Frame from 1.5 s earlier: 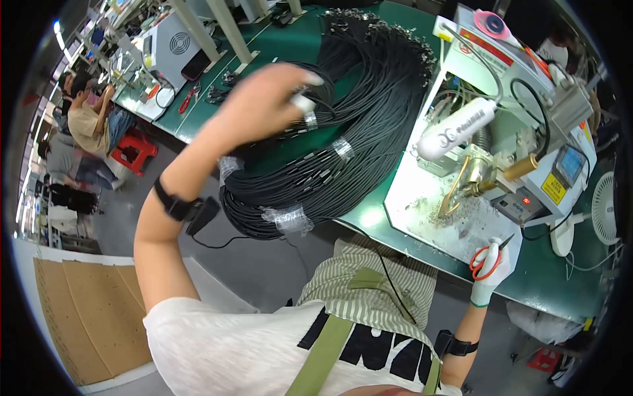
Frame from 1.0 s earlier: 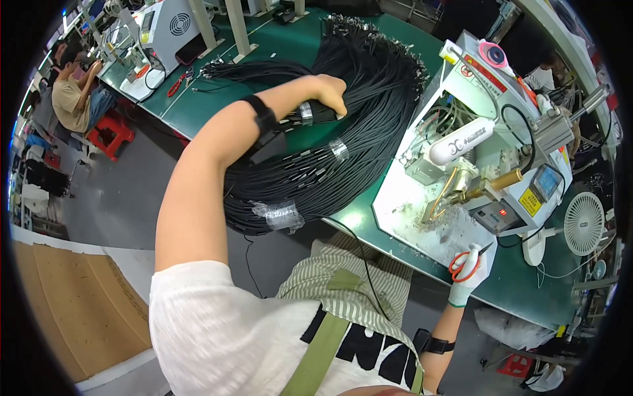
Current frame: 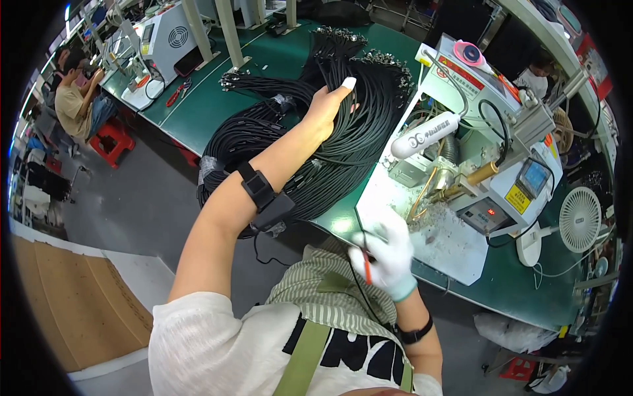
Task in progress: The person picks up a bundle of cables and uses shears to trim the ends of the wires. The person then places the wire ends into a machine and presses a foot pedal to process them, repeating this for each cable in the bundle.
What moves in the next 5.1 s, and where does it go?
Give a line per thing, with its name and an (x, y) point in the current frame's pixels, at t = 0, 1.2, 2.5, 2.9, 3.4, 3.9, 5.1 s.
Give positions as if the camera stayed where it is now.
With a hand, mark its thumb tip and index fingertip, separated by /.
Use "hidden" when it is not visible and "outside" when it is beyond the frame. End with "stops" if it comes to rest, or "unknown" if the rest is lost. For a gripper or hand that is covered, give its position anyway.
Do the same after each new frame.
orange-handled shears: (367, 263) (366, 97) (454, 322) (396, 300) (429, 268) (399, 272) (431, 283)
bundle of black cables with metal connectors: (348, 124) (273, 127) (371, 211) (334, 209) (343, 197) (344, 194) (388, 209)
left hand: (351, 82)/(354, 88) (201, 105)/(228, 115) (391, 314)/(405, 312) (355, 310)/(373, 305) (365, 255)/(375, 242) (378, 279)/(388, 255) (395, 274)/(401, 259)
right hand: (361, 246)/(367, 237) (375, 82)/(367, 86) (463, 314)/(465, 297) (386, 299)/(398, 279) (428, 245)/(416, 243) (395, 258)/(398, 257) (426, 264)/(423, 263)

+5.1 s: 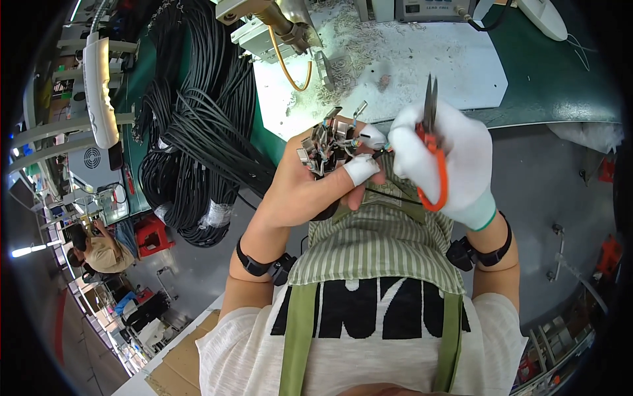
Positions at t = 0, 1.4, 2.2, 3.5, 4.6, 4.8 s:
orange-handled shears: (431, 150) (413, 192) (380, 182) (346, 73) (432, 107) (407, 155)
bundle of black cables with metal connectors: (228, 148) (238, 151) (218, 161) (207, 138) (198, 143) (197, 143)
left hand: (371, 172)/(368, 143) (376, 168)/(372, 130) (339, 148)/(344, 136) (315, 83)/(306, 75) (252, 96)/(259, 97) (247, 133)/(254, 122)
right hand: (399, 130)/(400, 128) (393, 179)/(403, 179) (360, 175)/(359, 180) (317, 77)/(329, 84) (413, 95)/(420, 99) (385, 135)/(392, 119)

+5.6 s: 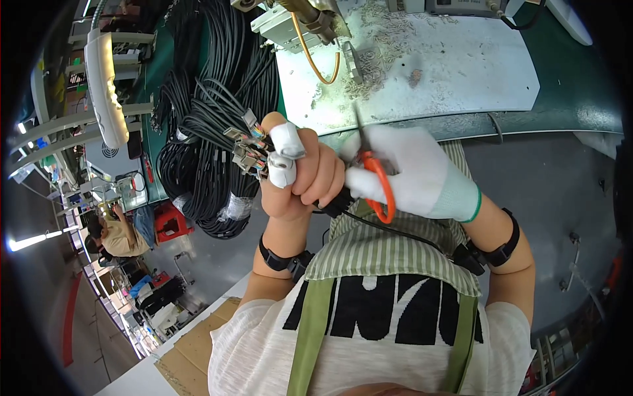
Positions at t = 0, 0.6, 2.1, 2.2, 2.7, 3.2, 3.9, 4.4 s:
orange-handled shears: (372, 170) (423, 138) (412, 182) (413, 183) (400, 166) (420, 125) (370, 69) (374, 68)
bundle of black cables with metal connectors: (216, 121) (244, 138) (238, 137) (240, 138) (242, 141) (225, 141) (219, 126) (223, 128)
left hand: (273, 168)/(275, 128) (368, 123)/(358, 90) (370, 143)/(357, 127) (375, 150)/(365, 135) (373, 135)/(363, 122) (308, 102)/(309, 102) (327, 72)/(325, 77) (330, 77)/(327, 81)
right hand: (353, 178)/(357, 170) (396, 119)/(396, 130) (399, 171)/(402, 158) (396, 173)/(403, 164) (403, 150)/(401, 130) (392, 110)/(390, 124) (342, 71)/(353, 78) (346, 66)/(358, 78)

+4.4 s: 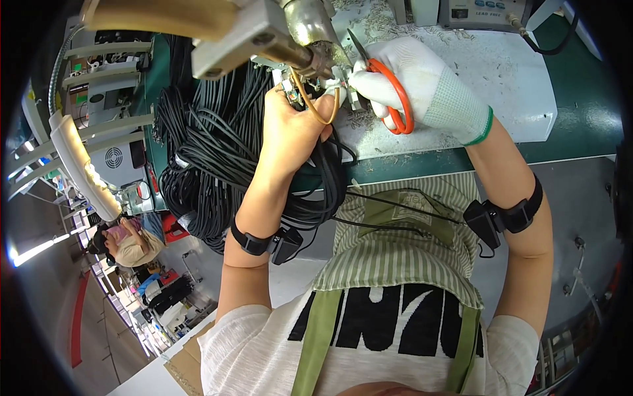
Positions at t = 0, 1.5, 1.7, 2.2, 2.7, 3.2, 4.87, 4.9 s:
orange-handled shears: (385, 83) (435, 169) (428, 176) (421, 211) (406, 189) (433, 159) (385, 82) (386, 82)
bundle of black cables with metal connectors: (226, 150) (235, 173) (236, 169) (239, 172) (237, 171) (229, 162) (225, 154) (225, 154)
left hand: (337, 92)/(333, 95) (381, 184)/(377, 161) (380, 173)/(372, 153) (385, 171)/(374, 151) (379, 168)/(369, 160) (324, 131)/(320, 124) (339, 90)/(335, 90) (339, 89)/(335, 89)
right hand: (354, 82)/(367, 94) (404, 158)/(400, 162) (409, 164)/(413, 143) (405, 202)/(409, 190) (413, 171)/(408, 148) (408, 142)/(410, 153) (356, 84)/(366, 93) (355, 85)/(366, 93)

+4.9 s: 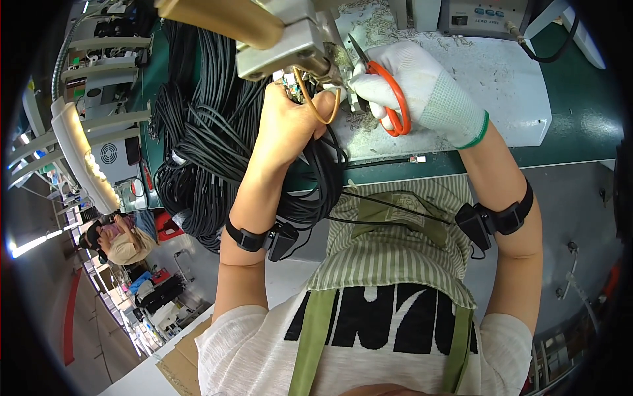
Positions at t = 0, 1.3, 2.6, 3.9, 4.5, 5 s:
orange-handled shears: (384, 85) (472, 189) (456, 168) (411, 203) (422, 220) (410, 199)
bundle of black cables with metal connectors: (223, 151) (216, 158) (247, 165) (234, 170) stops
left hand: (337, 91)/(333, 91) (270, 137)/(281, 126) (406, 176)/(405, 154) (372, 175)/(362, 157) (380, 197)/(380, 165) (374, 172)/(364, 156)
right hand: (354, 87)/(364, 95) (465, 171)/(475, 166) (443, 149)/(466, 167) (415, 179)/(413, 160) (405, 208)/(412, 198) (409, 173)/(417, 164)

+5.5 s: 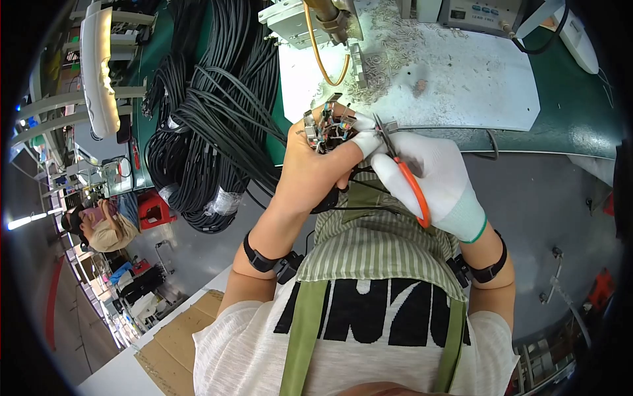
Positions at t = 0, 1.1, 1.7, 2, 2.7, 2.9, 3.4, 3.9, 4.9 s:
orange-handled shears: (403, 171) (386, 71) (391, 72) (390, 74) (461, 123) (403, 153) (432, 162) (405, 188) (396, 182)
bundle of black cables with metal connectors: (232, 137) (210, 126) (216, 122) (220, 126) (216, 135) (220, 142) (224, 141) stops
left hand: (371, 139)/(364, 129) (333, 70)/(328, 73) (345, 79)/(337, 78) (344, 77)/(337, 77) (331, 140)/(323, 137) (375, 180)/(361, 162) (377, 177)/(369, 156) (370, 158)/(359, 139) (369, 147)/(357, 137)
right hand: (381, 164)/(390, 168) (358, 53)/(367, 77) (357, 61)/(377, 89) (363, 64)/(378, 93) (442, 107)/(454, 102) (379, 148)/(399, 147) (402, 161)/(402, 159) (421, 174)/(417, 144) (398, 166)/(401, 151)

